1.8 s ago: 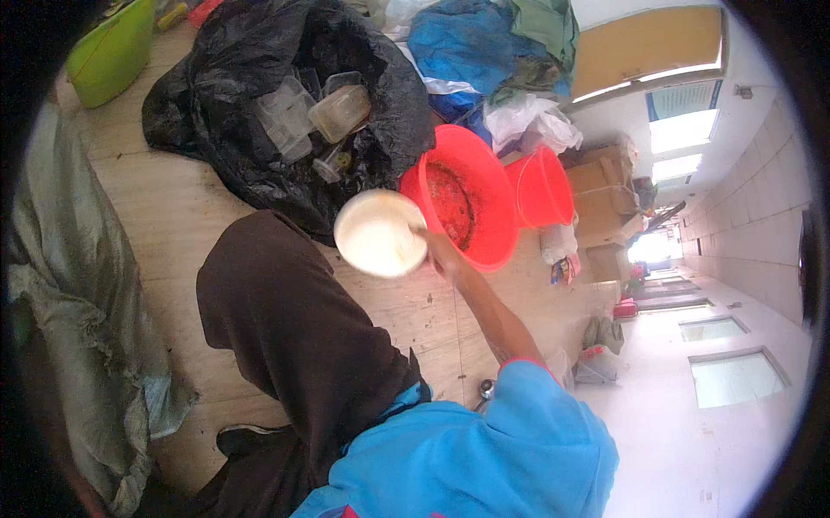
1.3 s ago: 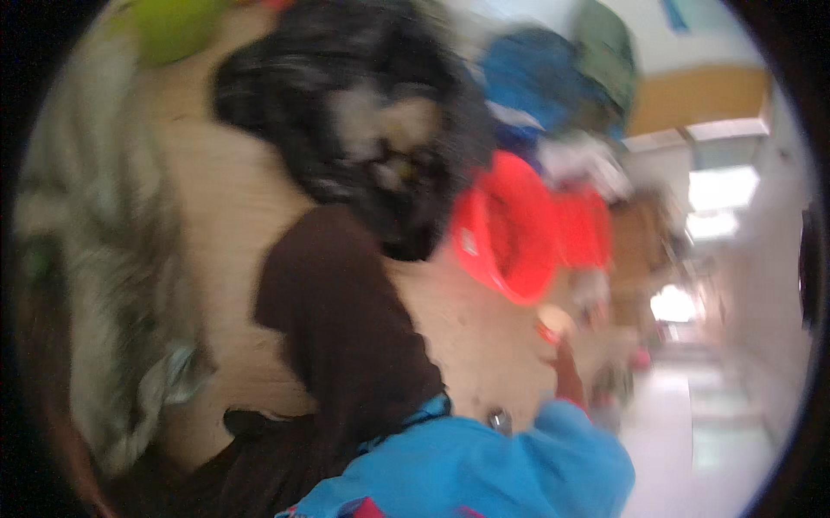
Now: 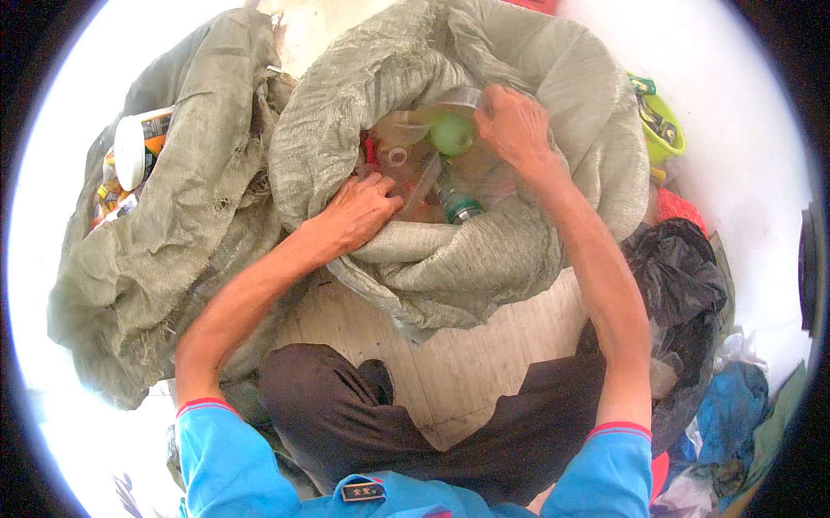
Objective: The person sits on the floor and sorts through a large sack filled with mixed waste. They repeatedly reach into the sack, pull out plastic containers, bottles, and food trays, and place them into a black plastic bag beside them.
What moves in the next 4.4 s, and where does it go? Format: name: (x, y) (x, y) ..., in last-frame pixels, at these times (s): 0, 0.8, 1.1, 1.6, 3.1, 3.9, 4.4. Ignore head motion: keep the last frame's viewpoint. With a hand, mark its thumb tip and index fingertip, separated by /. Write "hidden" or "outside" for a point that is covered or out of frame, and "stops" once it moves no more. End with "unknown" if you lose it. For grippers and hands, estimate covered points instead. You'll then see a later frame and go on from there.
black plastic bag: (668, 311) (668, 311) (668, 311) (668, 311) (669, 318) (636, 323) (673, 311)
clear rectangular plastic container: (454, 106) (449, 151) (474, 158) (646, 144) (683, 346) (683, 346) hidden
bunch of clear plastic containers and lids: (415, 184) (423, 185) (422, 186) (548, 144) (646, 316) (646, 316) hidden
left hand: (383, 215)/(386, 207) (396, 222)/(396, 213) (402, 222)/(410, 210) (505, 183)/(536, 175) (625, 252)/(625, 253) (566, 250)/(568, 253) (628, 293)/(618, 276)
right hand: (480, 110)/(491, 104) (494, 157)/(475, 141) (527, 168)/(504, 143) (679, 164)/(664, 127) (629, 345)/(637, 339) (628, 432)/(636, 429) (687, 297)/(683, 292)

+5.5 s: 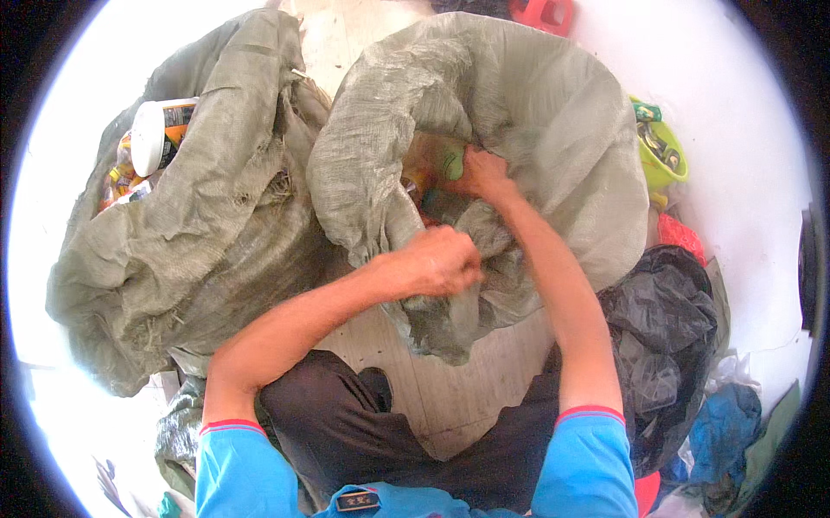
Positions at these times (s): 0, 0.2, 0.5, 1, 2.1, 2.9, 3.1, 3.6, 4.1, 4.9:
large grey-green woven sack: (473, 181) (476, 195) (476, 195) (476, 195) (476, 195) (503, 185) (508, 176) (467, 187) (476, 184) (480, 196)
light green plastic bottle: (451, 162) (482, 154) (496, 175) (305, 203) (220, 508) hidden hidden hidden hidden hidden
left hand: (472, 276)/(468, 266) (464, 200)/(460, 174) (479, 167)/(474, 106) (311, 291)/(248, 209) (246, 509)/(241, 511) (424, 128)/(429, 64) (396, 88)/(397, 45) (370, 79)/(368, 89) (359, 47)/(351, 49) (356, 81)/(361, 51)
right hand: (443, 187)/(473, 159) (486, 180)/(503, 160) (543, 203)/(523, 153) (528, 157)/(500, 143) (474, 210)/(482, 200) (616, 132)/(646, 103) (630, 142)/(667, 112) (550, 156)/(560, 146) (618, 93)/(628, 105) (608, 131)/(610, 128)

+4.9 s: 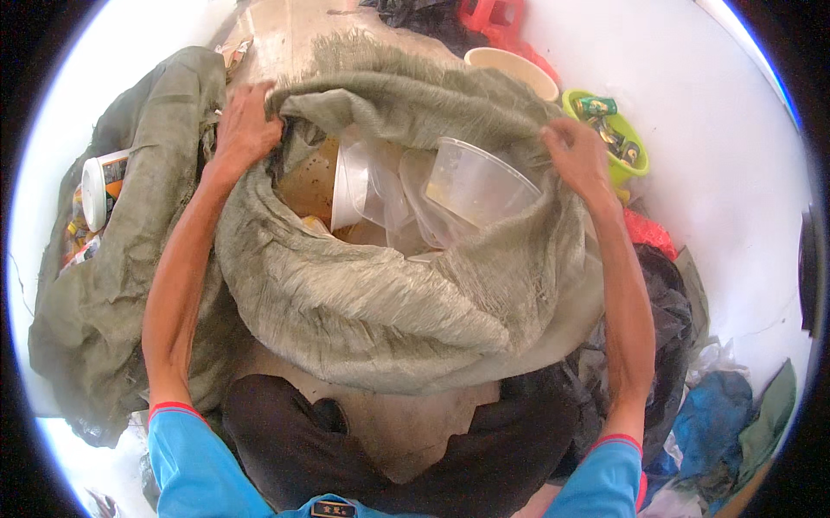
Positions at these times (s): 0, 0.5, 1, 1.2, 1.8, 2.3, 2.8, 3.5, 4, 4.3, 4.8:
large grey-green woven sack: (409, 220) (408, 230) (418, 237) (425, 237) stops
clear round tub with lids: (473, 188) (473, 188) (489, 182) (490, 182) (467, 180) (470, 170) (441, 198) (651, 174) (665, 394) (616, 372) (628, 357)
clear compartment food tray: hidden hidden hidden hidden hidden hidden (396, 234) (388, 219) (364, 215) (373, 207) (389, 212)
left hand: (268, 118)/(272, 85) (443, 338)/(449, 308) (452, 375)/(468, 349) (388, 312)/(428, 263) (373, 272)/(404, 251) (376, 261)/(400, 249) (363, 243)/(380, 232) (363, 250)/(379, 238) (336, 235)/(356, 226) (343, 240)/(369, 227) (360, 239)/(382, 230)
right hand: (543, 135)/(546, 131) (517, 268)/(526, 241) (480, 204)/(486, 198) (485, 205)/(492, 204) (429, 226)/(448, 199) (457, 212)/(459, 198) (510, 237)/(504, 213) (744, 232)/(737, 152) (657, 430)/(672, 415) (607, 376)/(615, 372) (617, 338)/(634, 333)

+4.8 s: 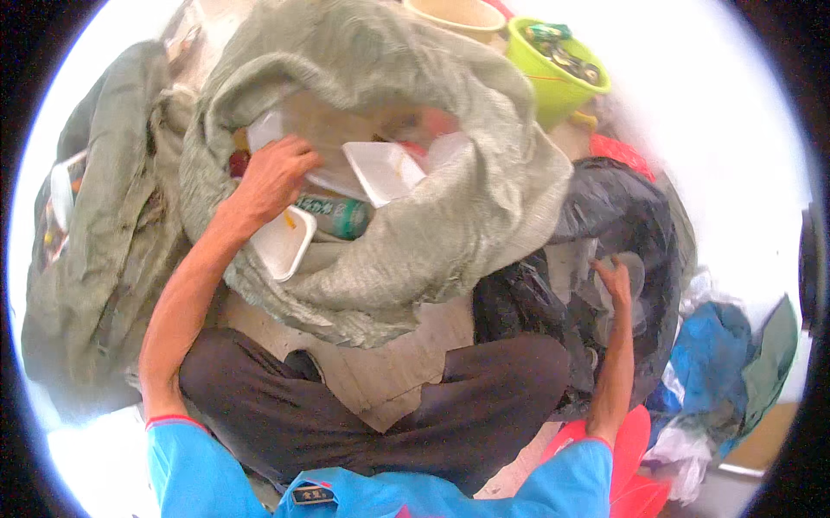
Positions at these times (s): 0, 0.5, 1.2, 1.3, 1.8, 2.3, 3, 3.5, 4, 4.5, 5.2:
large grey-green woven sack: (370, 175) (370, 175) (370, 175) (370, 175) (370, 175) (370, 175) (374, 152) (349, 164) (364, 163) (355, 168) (363, 159)
clear compartment food tray: (318, 142) (324, 132) (320, 119) (323, 119) (319, 106) (317, 95) (317, 110) (365, 77) (665, 79) (628, 295) hidden
small white plastic tray: (384, 172) (384, 172) hidden hidden hidden hidden hidden (437, 116) (605, 144) (635, 312) hidden
left hand: (293, 174)/(312, 161) (306, 158)/(316, 151) (284, 141)/(281, 90) (288, 147)/(279, 92) (262, 131)/(269, 81) (263, 91)/(269, 65) (303, 88)/(320, 67) (228, 105)/(227, 66) (263, 89)/(249, 63) outside/(258, 8) (291, 13)/(249, 23)
right hand: (596, 257)/(616, 252) (363, 200)/(376, 145) (369, 144)/(366, 98) (369, 141)/(365, 95) (381, 111)/(360, 79) (382, 92)/(358, 63) (363, 122)/(351, 88) (413, 99)/(405, 72) (691, 143)/(673, 108) (617, 318)/(636, 310) (453, 121)/(478, 60)

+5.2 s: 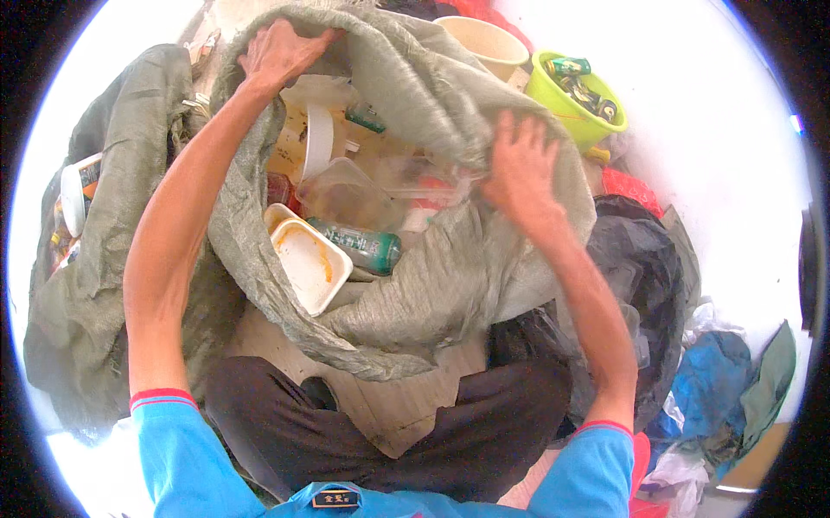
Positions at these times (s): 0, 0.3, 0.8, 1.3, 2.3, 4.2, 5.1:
large grey-green woven sack: (396, 194) (405, 169) (390, 178) (388, 206) (406, 194) (367, 173) (378, 186)
left hand: (340, 36)/(292, 39) (337, 35)/(290, 9) (360, 29)/(318, 8) (319, 67)/(311, 78) (467, 186)/(456, 162) (406, 203)/(418, 166) (378, 191)/(358, 144)
right hand: (491, 167)/(521, 110) (595, 141)/(608, 123) (531, 129)/(534, 137) (498, 147)/(506, 149) (568, 245)/(553, 243) (481, 113)/(495, 116) (403, 142)/(453, 111)

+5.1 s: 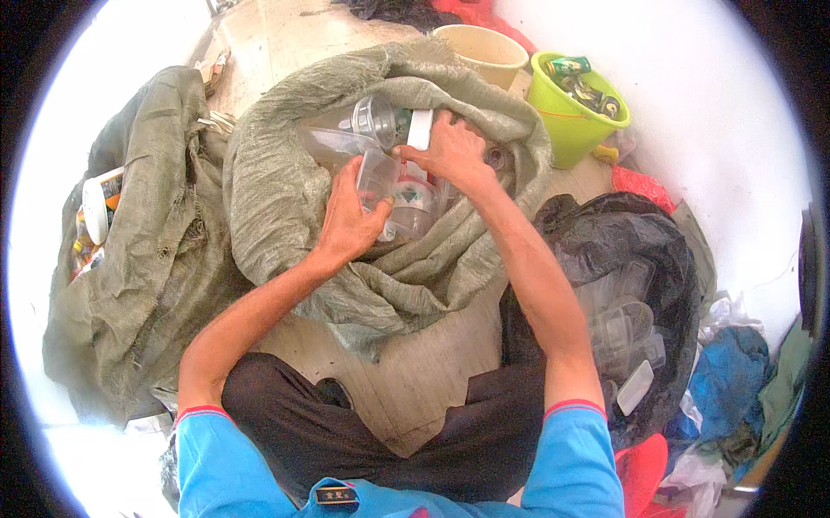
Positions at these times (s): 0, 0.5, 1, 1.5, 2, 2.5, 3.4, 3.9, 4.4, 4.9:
small white container with clear lid: (421, 129) (450, 123) (662, 216) (588, 329) stops
clear rectangular takeaway box: (377, 179) (406, 196) (416, 189) (637, 277) (599, 306) hidden hidden hidden hidden hidden
clear plastic box and cup: (350, 132) (350, 132) (350, 132) (350, 132) (350, 132) (350, 132) (374, 156) (403, 142) (619, 245) (628, 345)
left hand: (383, 199)/(362, 157) (368, 186)/(365, 169) (364, 174)/(365, 158) (613, 263)/(595, 245) (467, 196)/(466, 178) (344, 202)/(351, 133) (322, 208)/(349, 152) (321, 206)/(337, 172) (341, 206)/(377, 172) (337, 205)/(369, 173)
right hand: (405, 153)/(452, 120) (451, 143)/(468, 107) (681, 238)/(690, 221) (672, 342)/(683, 345) (603, 256)/(597, 244) (382, 157)/(407, 177) (395, 178)/(391, 169) (437, 159)/(441, 150) (621, 274)/(624, 265) (655, 325)/(663, 318)

